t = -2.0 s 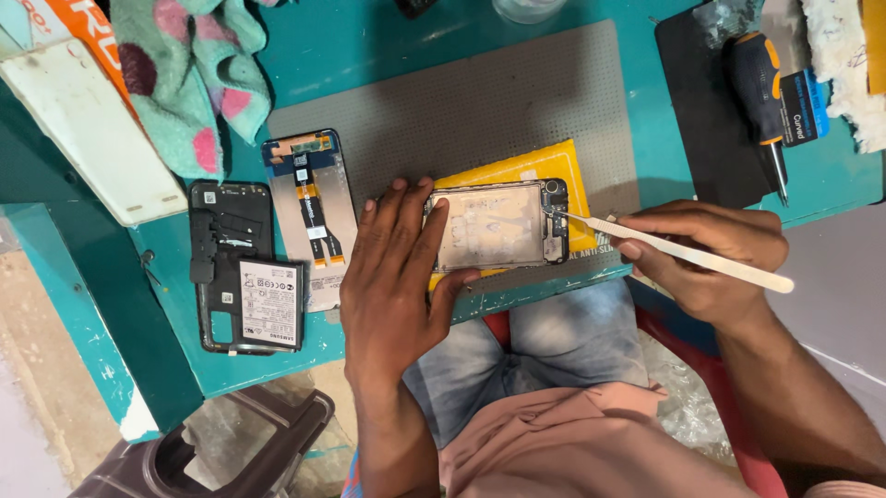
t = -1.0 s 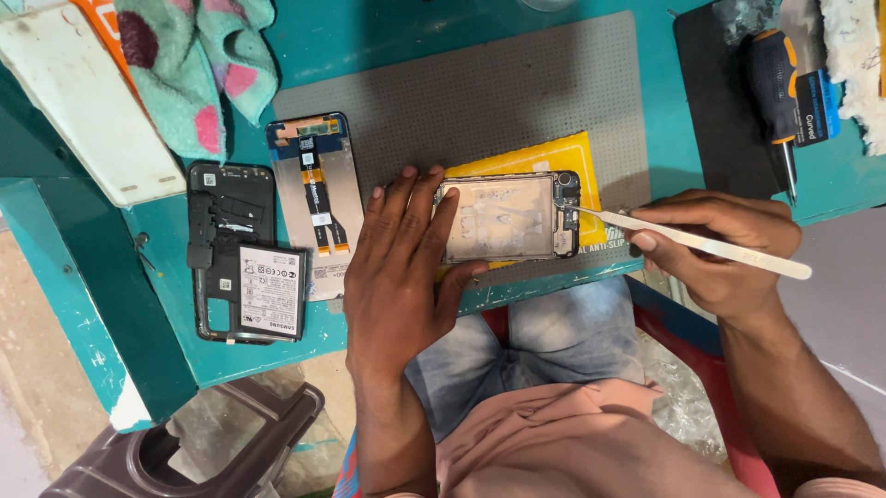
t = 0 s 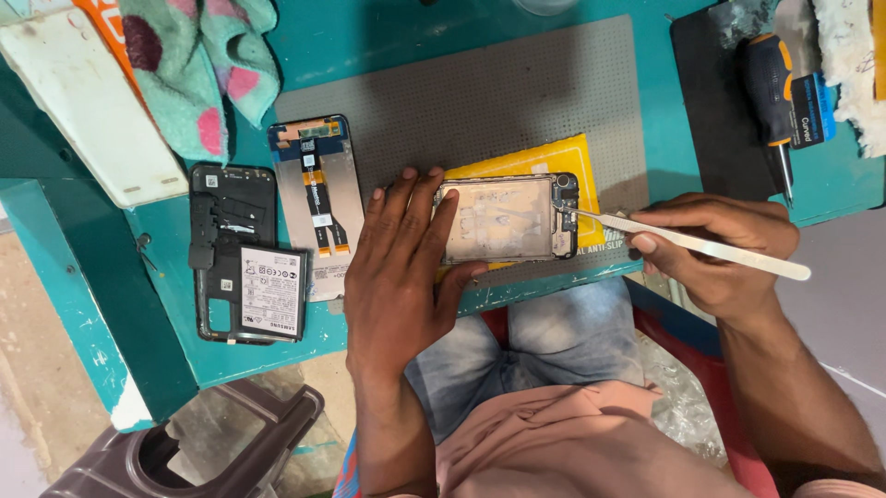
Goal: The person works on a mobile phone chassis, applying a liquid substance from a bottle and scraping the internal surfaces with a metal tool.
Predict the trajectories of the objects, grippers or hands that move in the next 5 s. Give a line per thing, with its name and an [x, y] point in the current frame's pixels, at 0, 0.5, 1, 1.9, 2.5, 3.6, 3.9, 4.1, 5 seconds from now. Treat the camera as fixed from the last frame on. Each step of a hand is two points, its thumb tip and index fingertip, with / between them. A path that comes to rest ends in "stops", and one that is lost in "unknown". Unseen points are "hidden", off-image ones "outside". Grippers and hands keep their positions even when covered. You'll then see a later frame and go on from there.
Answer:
metal tweezers: [695, 243] [688, 249] [639, 276] [626, 280] [631, 281] [642, 287] [639, 285] stops
right hand: [637, 232]/[642, 212] [626, 235]/[635, 212] [599, 256]/[615, 238] [596, 257]/[606, 247] [599, 256]/[612, 244] [603, 262]/[617, 251] [602, 256]/[616, 246] stops

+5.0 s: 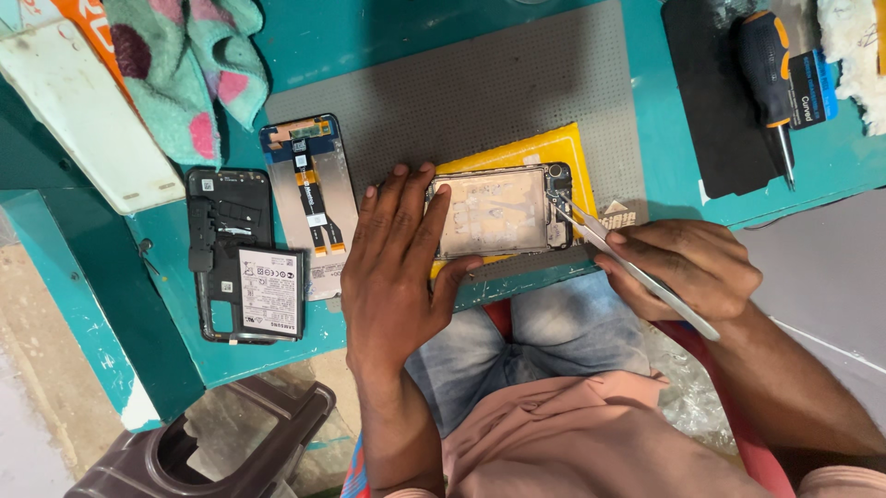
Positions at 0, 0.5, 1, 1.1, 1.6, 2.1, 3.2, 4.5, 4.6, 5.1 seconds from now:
metal tweezers: [635, 271] [641, 271] [630, 271] [630, 271] [630, 269] [621, 270] [620, 272] [622, 271] [623, 271] [667, 247]
right hand: [601, 250]/[618, 237] [602, 251]/[620, 235] [594, 251]/[605, 237] [593, 252]/[605, 238] [592, 251]/[607, 234] [588, 254]/[601, 240] [585, 254]/[598, 242] [588, 252]/[600, 241] [590, 252]/[603, 242] [628, 226]/[651, 209]

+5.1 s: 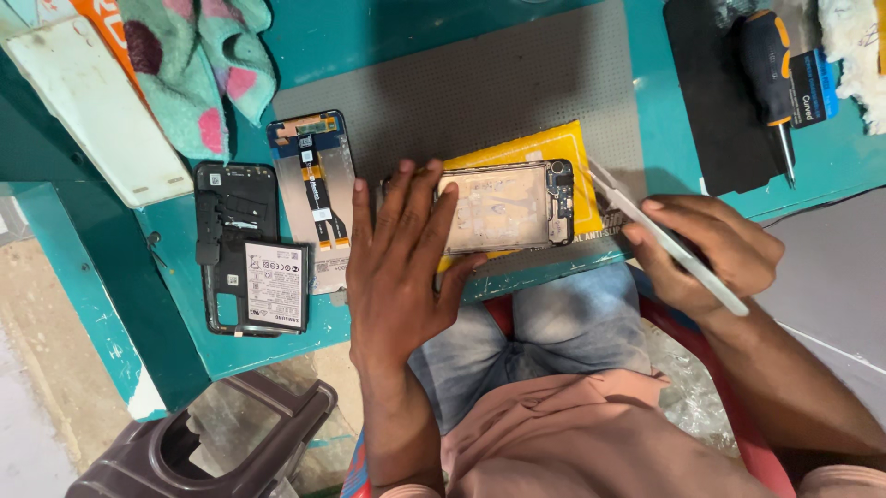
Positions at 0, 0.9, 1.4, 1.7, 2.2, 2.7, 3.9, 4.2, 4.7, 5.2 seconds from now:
metal tweezers: [666, 242] [682, 224] [676, 228] [671, 233] [672, 235] [614, 255] [521, 246] stops
left hand: [481, 257]/[451, 188] [553, 239]/[555, 183] [555, 240]/[554, 188] [557, 240]/[556, 188] [475, 265]/[356, 157] [471, 264]/[379, 175] [466, 270]/[399, 191] stops
right hand: [628, 222]/[650, 205] [635, 208]/[661, 190] [634, 217]/[649, 196] [634, 215]/[649, 201] [631, 214]/[652, 194] [580, 238]/[599, 216] [497, 227]/[496, 212] [493, 231]/[484, 219] stops

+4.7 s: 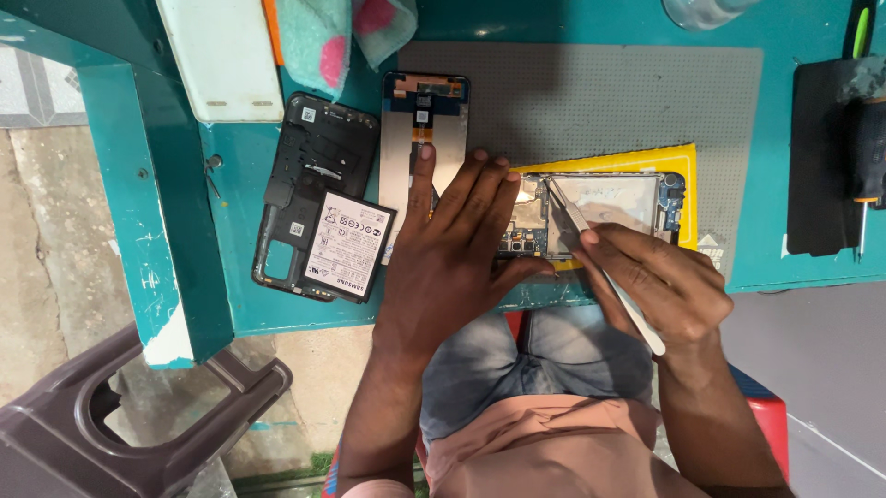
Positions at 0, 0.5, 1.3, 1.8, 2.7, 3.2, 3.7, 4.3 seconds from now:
metal tweezers: [605, 268] [610, 268] [599, 266] [602, 266] [607, 268] [614, 270] [777, 250] [643, 73]
right hand: [583, 245]/[588, 233] [585, 244]/[590, 231] [578, 246]/[581, 237] [577, 243]/[584, 234] [581, 243]/[593, 230] [587, 247]/[602, 234] [763, 261]/[750, 234] [652, 93]/[687, 67]

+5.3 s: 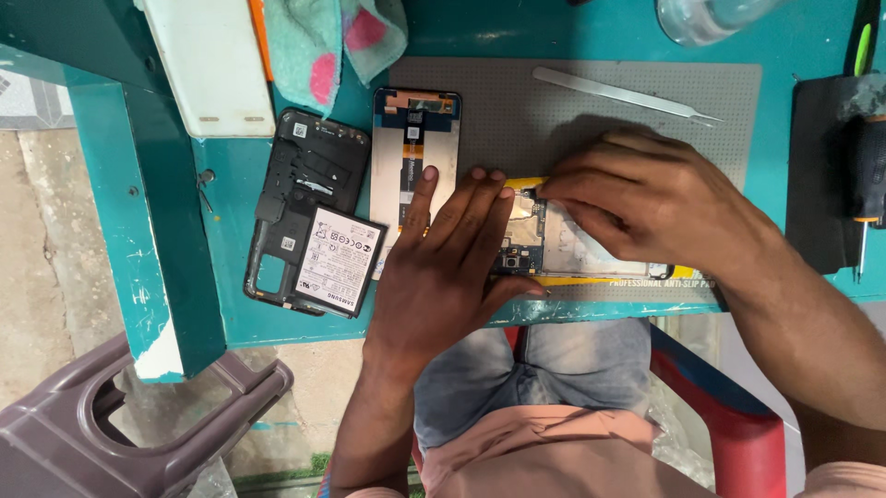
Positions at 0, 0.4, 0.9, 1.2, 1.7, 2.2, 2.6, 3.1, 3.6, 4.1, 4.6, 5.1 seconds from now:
right hand: [562, 207]/[551, 191] [572, 200]/[555, 198] [565, 200]/[555, 188] [565, 198]/[556, 191] [575, 194]/[555, 196] [576, 196]/[557, 194] [572, 203]/[550, 189] [569, 202]/[557, 194] [558, 192]/[556, 180] [564, 197]/[559, 184] [564, 195]/[562, 185] [544, 195]/[549, 179]

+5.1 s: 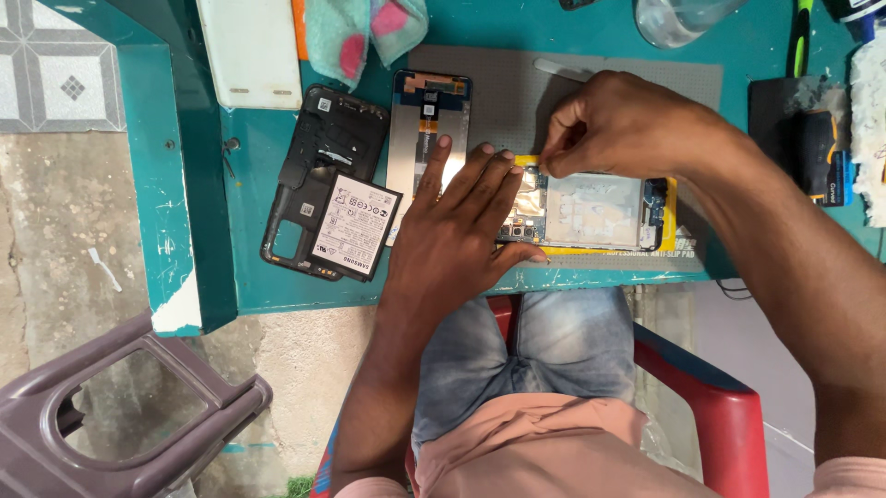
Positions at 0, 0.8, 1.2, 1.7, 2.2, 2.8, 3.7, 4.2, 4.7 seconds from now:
open phone chassis: [574, 208] [574, 208] [574, 208] [574, 208] [574, 208] [574, 208] [576, 209] [581, 211] [601, 209]
left hand: [543, 265]/[512, 171] [543, 265]/[515, 174] [539, 263]/[514, 173] [540, 262]/[513, 173] [539, 260]/[513, 174] [539, 261]/[513, 175] [524, 271]/[516, 187] [521, 262]/[514, 188] [523, 272]/[515, 169]
right hand: [541, 175]/[544, 164] [542, 173]/[548, 162] [546, 168]/[542, 161] [544, 173]/[545, 164] [540, 170]/[541, 160] [538, 171]/[539, 159] [610, 277]/[616, 158] [615, 261]/[638, 170] [634, 257]/[697, 171]

